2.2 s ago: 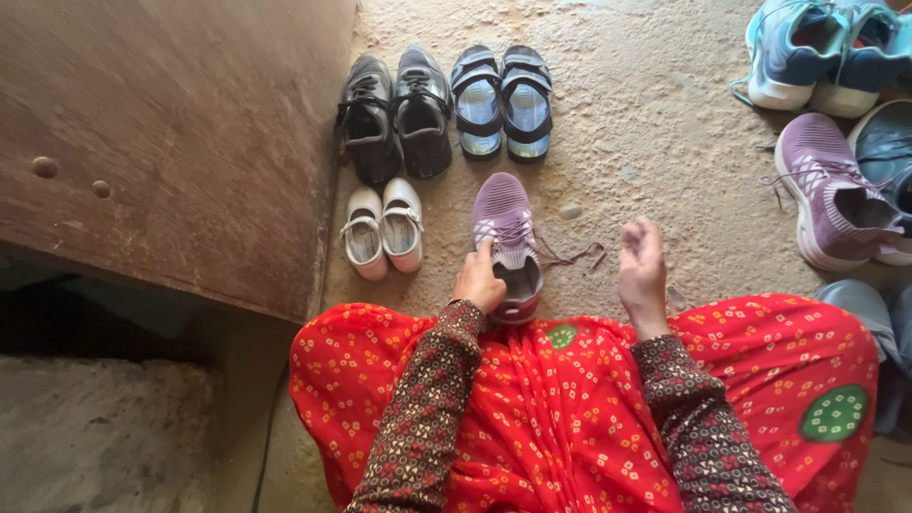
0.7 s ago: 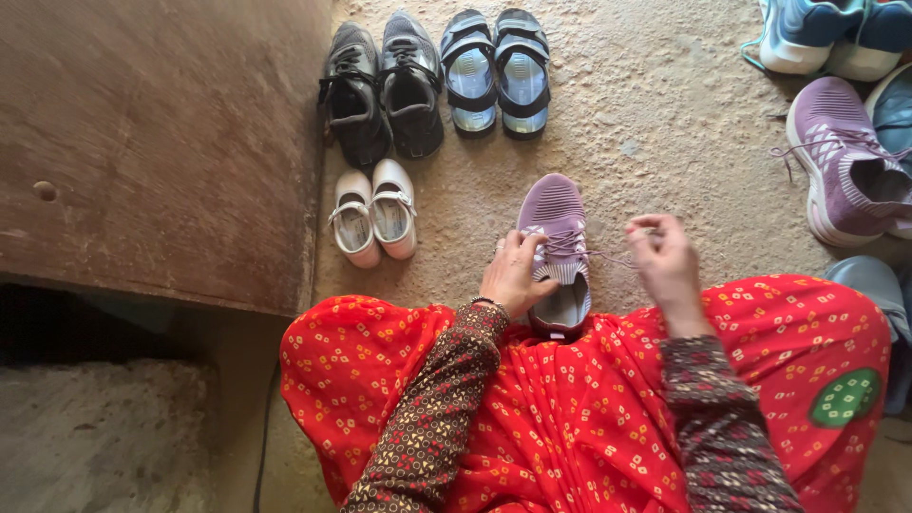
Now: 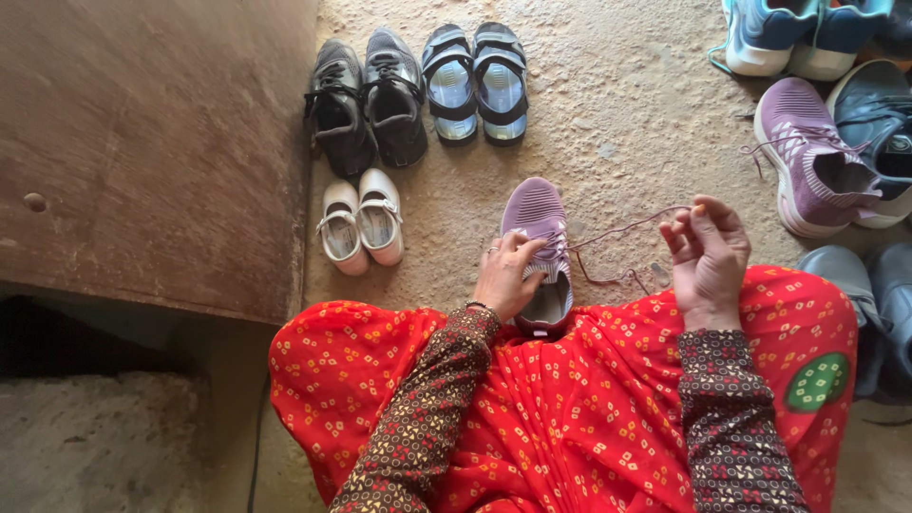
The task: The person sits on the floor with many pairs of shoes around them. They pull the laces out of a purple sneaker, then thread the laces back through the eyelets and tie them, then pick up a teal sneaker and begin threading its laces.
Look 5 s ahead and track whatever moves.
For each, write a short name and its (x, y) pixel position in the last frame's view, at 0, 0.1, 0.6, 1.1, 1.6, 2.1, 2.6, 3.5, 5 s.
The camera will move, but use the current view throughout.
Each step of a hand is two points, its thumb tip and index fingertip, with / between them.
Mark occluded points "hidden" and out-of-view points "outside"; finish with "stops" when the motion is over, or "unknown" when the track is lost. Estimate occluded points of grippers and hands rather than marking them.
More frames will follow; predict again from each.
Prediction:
purple shoelace: (581, 245) (581, 245) (565, 245) (549, 249) (546, 251) stops
left hand: (543, 275)/(544, 244) (546, 276)/(550, 256) (535, 235)/(540, 233) (494, 217)/(499, 206) (514, 237)/(526, 229) (533, 259)/(542, 252) (560, 273)/(565, 255) (551, 264)/(550, 262) (541, 269)/(540, 266)
right hand: (698, 209)/(702, 201) (686, 214)/(688, 204) (623, 235)/(625, 220) (586, 262)/(584, 253) (564, 264)/(555, 257) (564, 262)/(556, 254) (563, 268)/(557, 259) (574, 271)/(568, 260) (550, 289)/(559, 266)

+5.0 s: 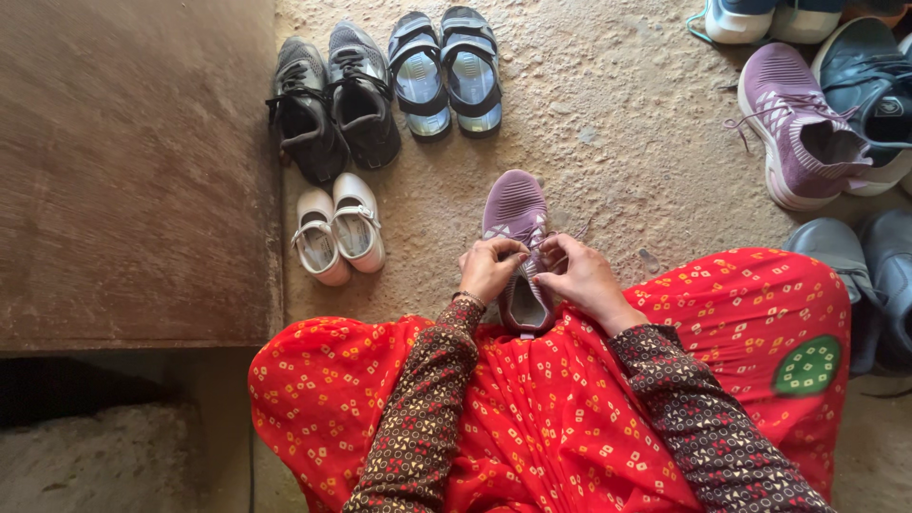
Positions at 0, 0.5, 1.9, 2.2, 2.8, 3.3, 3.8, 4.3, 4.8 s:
left hand: (525, 256)/(524, 252) (528, 261)/(527, 254) (467, 212)/(474, 204) (441, 208)/(442, 196) (519, 256)/(517, 253) (523, 255)/(516, 250) (527, 263)/(512, 244) (525, 263)/(510, 246) (530, 262)/(517, 242)
right hand: (535, 276)/(543, 252) (534, 279)/(545, 244) (558, 261)/(557, 246) (554, 270)/(559, 246) (524, 296)/(527, 270) (546, 272)/(543, 241) (555, 264)/(549, 229) (567, 264)/(555, 223) (563, 258)/(566, 239)

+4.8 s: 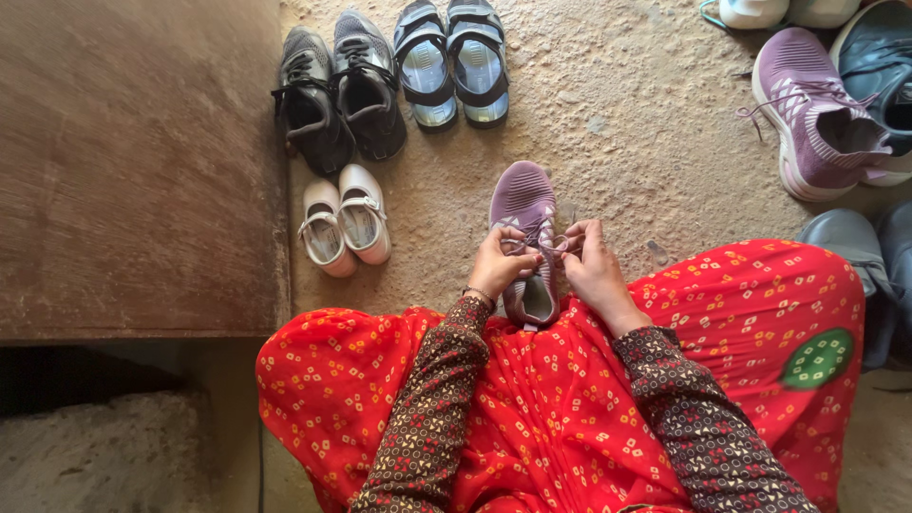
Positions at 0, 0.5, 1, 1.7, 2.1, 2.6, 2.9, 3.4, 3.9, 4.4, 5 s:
left hand: (536, 258)/(522, 237) (535, 250)/(538, 236) (539, 247)/(537, 242) (540, 250)/(538, 246) (535, 253)/(535, 246) (524, 249)/(525, 244) (526, 249)/(525, 246) (529, 250)/(530, 241) (543, 251)/(539, 245) stops
right hand: (569, 253)/(572, 235) (548, 257)/(569, 238) (556, 256)/(572, 235) (550, 254)/(562, 228) (543, 256)/(549, 229) (529, 264)/(540, 209) (529, 263)/(551, 204) (535, 266)/(563, 208) (570, 231)/(564, 228) (570, 243)/(564, 231) (571, 244)/(564, 233)

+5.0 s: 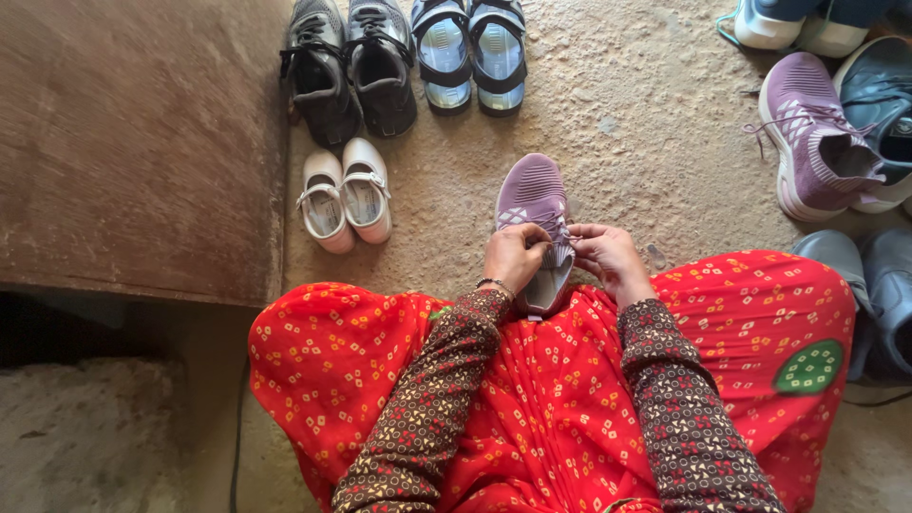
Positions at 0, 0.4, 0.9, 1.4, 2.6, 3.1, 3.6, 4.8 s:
left hand: (546, 243)/(548, 238) (547, 240)/(552, 236) (542, 239)/(549, 234) (544, 238)/(550, 232) (527, 250)/(516, 200) (510, 254)/(495, 197) (513, 246)/(496, 207) (512, 249)/(504, 212)
right hand: (576, 243)/(570, 231) (575, 244)/(567, 230) (568, 237)/(562, 231) (570, 241)/(566, 231) (555, 242)/(565, 239) (618, 206)/(617, 214) (740, 199)/(748, 201) (656, 169)/(640, 174)

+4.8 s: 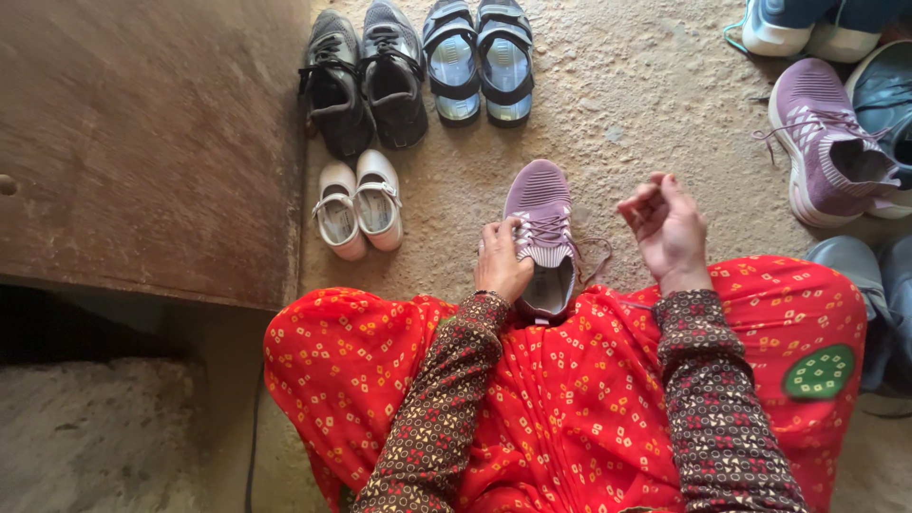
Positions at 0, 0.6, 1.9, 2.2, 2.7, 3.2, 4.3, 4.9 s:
purple shoelace: (561, 239) (556, 234) (546, 231) (544, 233) (541, 235) (535, 236) (535, 234) (544, 228)
left hand: (524, 257)/(515, 220) (526, 256)/(513, 220) (536, 266)/(521, 242) (530, 258)/(525, 236) (529, 256)/(521, 234) (522, 251)/(517, 232) (529, 238)/(526, 239) (479, 201)/(490, 204)
right hand: (668, 178)/(651, 183) (578, 247)/(582, 235) (554, 246)/(545, 235) (552, 248)/(550, 242) (549, 247)/(550, 242) (542, 244)/(538, 241) (541, 240)/(540, 228) (582, 224)/(577, 256)

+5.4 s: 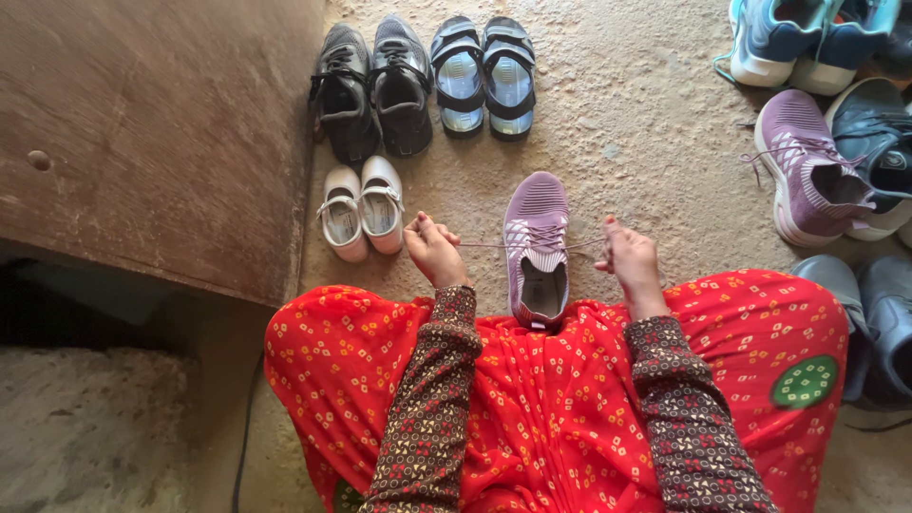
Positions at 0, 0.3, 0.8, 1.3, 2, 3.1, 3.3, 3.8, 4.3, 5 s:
left hand: (422, 213)/(426, 218) (501, 238)/(503, 221) (536, 251)/(537, 252) (523, 237)/(534, 237) (545, 240)/(541, 237) (492, 234)/(502, 227) (469, 244)/(475, 241) (521, 256)/(531, 236) (528, 265)/(525, 254) (520, 250)/(521, 253)
right hand: (608, 219)/(608, 246) (609, 220)/(592, 217) (540, 272)/(535, 230) (571, 240)/(564, 225) (546, 251)/(549, 247) (632, 223)/(616, 229) (643, 237)/(644, 247) (554, 257)/(563, 249) (556, 251)/(557, 241) (563, 251)/(567, 252)

